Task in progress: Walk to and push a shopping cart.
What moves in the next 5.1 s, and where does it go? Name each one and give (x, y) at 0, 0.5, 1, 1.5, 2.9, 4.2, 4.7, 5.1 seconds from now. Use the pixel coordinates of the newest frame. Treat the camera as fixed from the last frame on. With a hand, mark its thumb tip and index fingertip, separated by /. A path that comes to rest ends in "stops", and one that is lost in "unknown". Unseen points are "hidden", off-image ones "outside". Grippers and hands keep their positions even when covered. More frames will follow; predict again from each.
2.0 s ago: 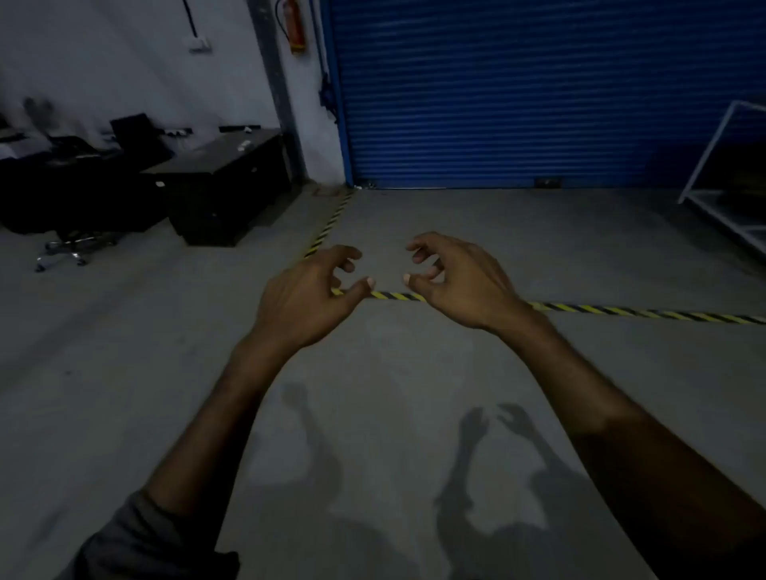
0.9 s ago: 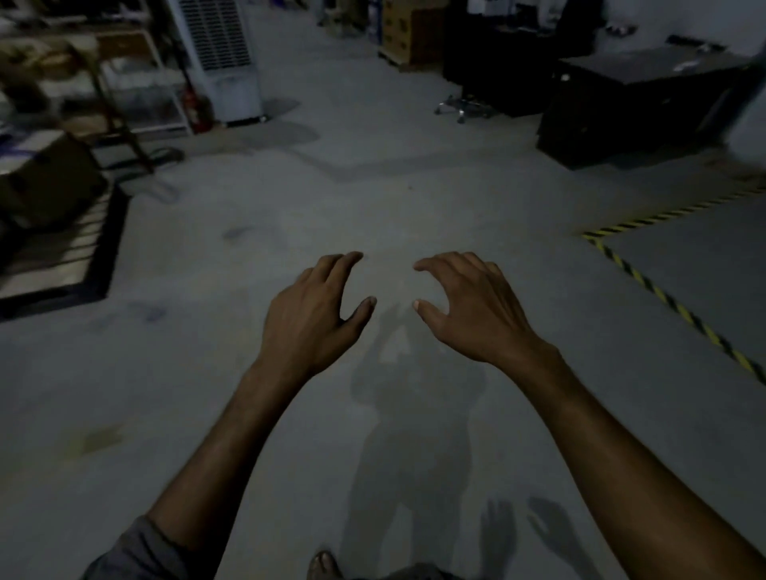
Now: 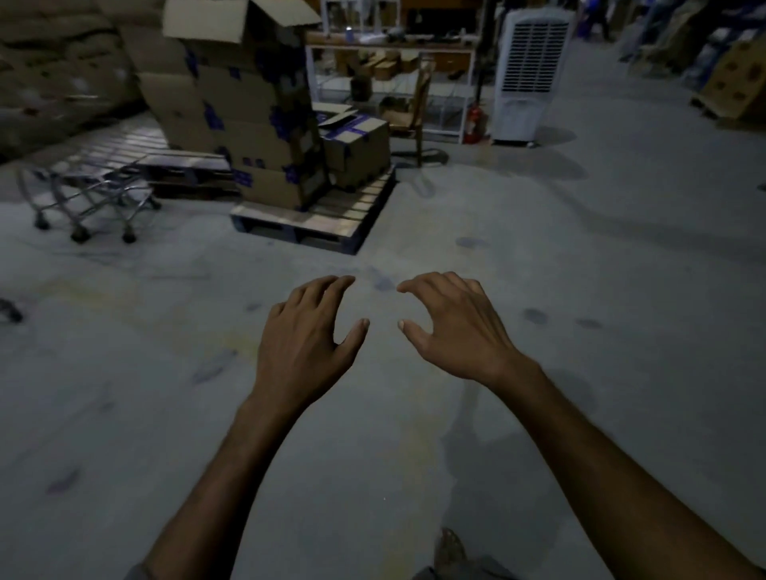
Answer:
left hand: (364, 317)/(345, 276) (287, 257)/(263, 229) (183, 226)/(171, 235) (22, 235)/(1, 227) outside outside outside outside
right hand: (404, 320)/(403, 286) (309, 252)/(306, 228) (207, 219)/(212, 225) (60, 219)/(67, 216) outside outside outside outside

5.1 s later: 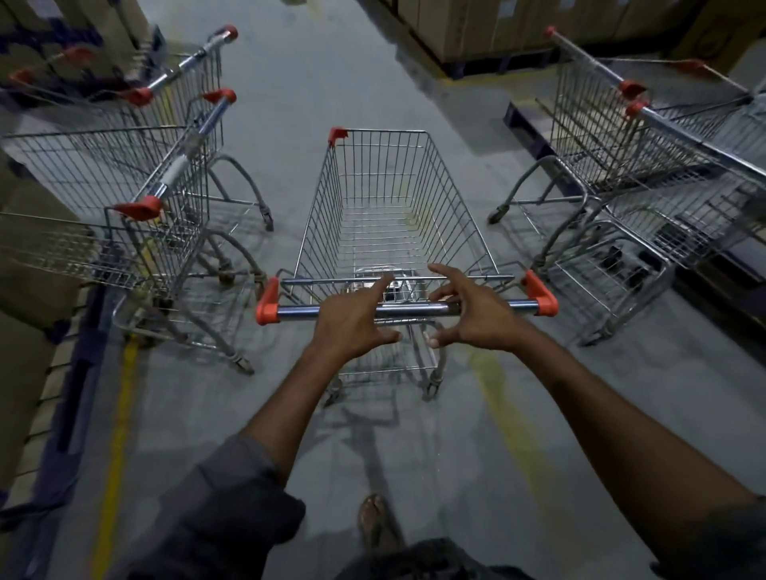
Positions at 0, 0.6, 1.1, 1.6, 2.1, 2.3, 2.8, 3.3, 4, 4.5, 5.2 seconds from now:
metal shopping cart with red handle ends: (385, 239) (395, 263) (436, 341) (469, 441) outside outside outside outside hidden hidden hidden
left hand: (403, 333)/(390, 272) (420, 357)/(391, 334) (460, 469)/(421, 453) outside/(424, 573) outside outside outside outside unknown
right hand: (430, 350)/(429, 272) (419, 353)/(449, 342) (488, 452)/(500, 438) outside outside outside outside outside unknown

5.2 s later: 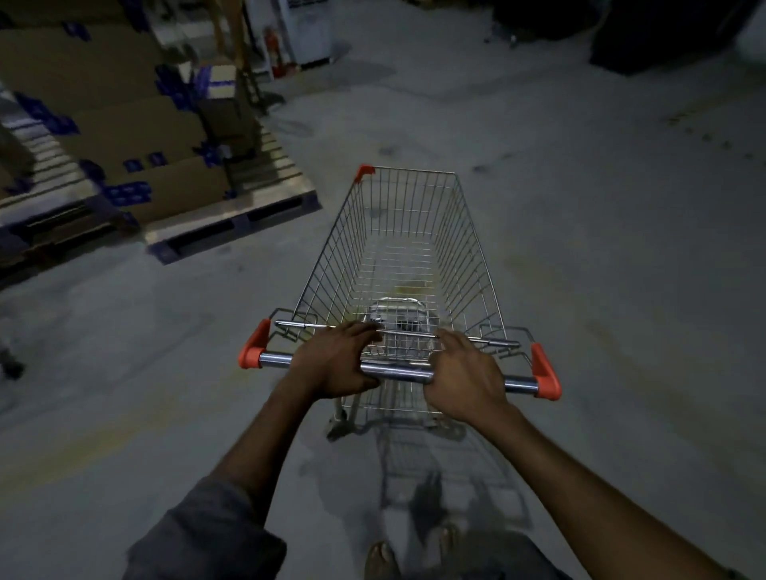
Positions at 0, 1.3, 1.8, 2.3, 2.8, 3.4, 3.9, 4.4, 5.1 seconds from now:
metal shopping cart with red handle ends: (401, 275) (580, 185) (609, 142) (641, 104) (672, 79) (697, 50) (726, 38) (764, 25) outside
left hand: (384, 376)/(384, 335) (547, 251)/(546, 224) (576, 192)/(586, 164) (602, 150)/(613, 132) (632, 112)/(620, 114) (656, 82)/(653, 82) (682, 65)/(696, 56) (728, 43)/(716, 52) (763, 30)/(763, 30)
right hand: (432, 385)/(438, 376) (581, 261)/(583, 258) (607, 201)/(622, 175) (633, 147)/(642, 143) (660, 118)/(662, 127) (685, 80)/(686, 88) (704, 69)/(711, 76) (740, 54)/(749, 55) outside

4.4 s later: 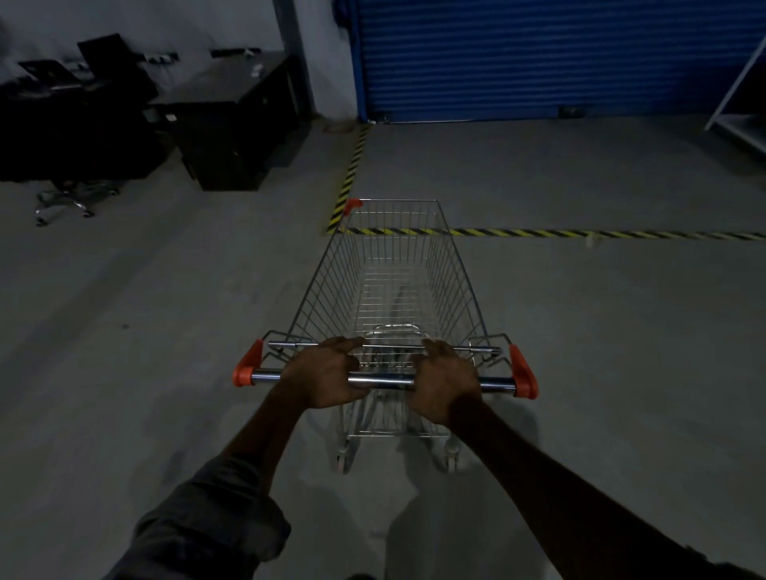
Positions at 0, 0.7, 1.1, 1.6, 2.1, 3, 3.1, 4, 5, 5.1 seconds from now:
metal shopping cart with red handle ends: (393, 299) (389, 186) (394, 151) (405, 122) (406, 98) (403, 74) (403, 72) (400, 57) (404, 131) (404, 131)
left hand: (369, 385)/(356, 374) (375, 239)/(373, 230) (386, 192)/(381, 194) (401, 157)/(395, 158) (399, 126)/(393, 130) (394, 104)/(394, 99) (394, 102)/(393, 97) (388, 85)/(387, 81) (407, 80)/(411, 71) (413, 79)/(417, 70)
right hand: (407, 386)/(415, 356) (410, 244)/(415, 237) (413, 196)/(419, 196) (426, 163)/(432, 160) (420, 134)/(425, 133) (406, 91)/(413, 94) (406, 89)/(413, 92) (399, 68)/(408, 77) (425, 75)/(431, 73) (430, 75)/(436, 74)

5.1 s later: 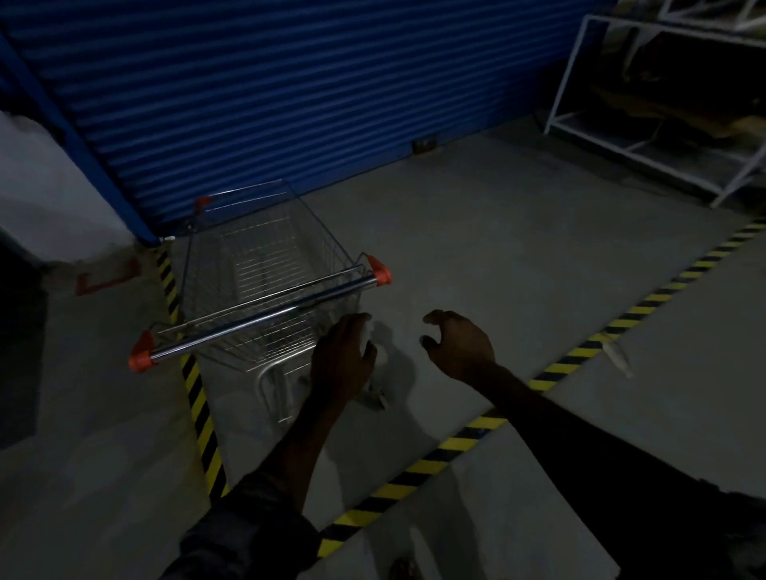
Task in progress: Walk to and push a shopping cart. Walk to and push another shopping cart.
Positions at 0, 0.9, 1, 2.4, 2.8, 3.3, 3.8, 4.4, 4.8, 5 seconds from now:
left hand: (370, 351)/(366, 320) (736, 478)/(729, 426) outside unknown
right hand: (422, 334)/(427, 315) outside outside unknown

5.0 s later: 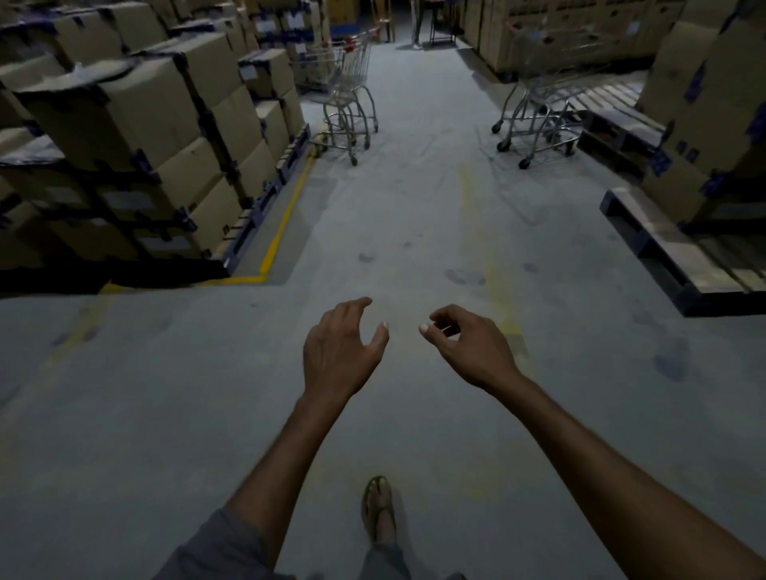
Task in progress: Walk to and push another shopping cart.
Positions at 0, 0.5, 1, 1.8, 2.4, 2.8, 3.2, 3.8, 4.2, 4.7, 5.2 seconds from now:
left hand: (382, 326)/(367, 302) (376, 213)/(369, 193) (423, 157)/(418, 141) (439, 100)/(434, 90) (443, 76)/(441, 67) (461, 56)/(459, 49) (465, 49)/(464, 43) (472, 35)/(474, 27) (499, 31)/(499, 21) (514, 26)/(517, 16) (520, 36)/(528, 26)
right hand: (422, 325)/(431, 317) (408, 209)/(419, 199) (447, 157)/(454, 149) (452, 99)/(457, 95) (455, 77)/(460, 74) (471, 60)/(475, 58) (473, 53)/(477, 51) (483, 41)/(487, 34) (505, 38)/(510, 31) (520, 28)/(525, 22) (524, 37)/(532, 28)

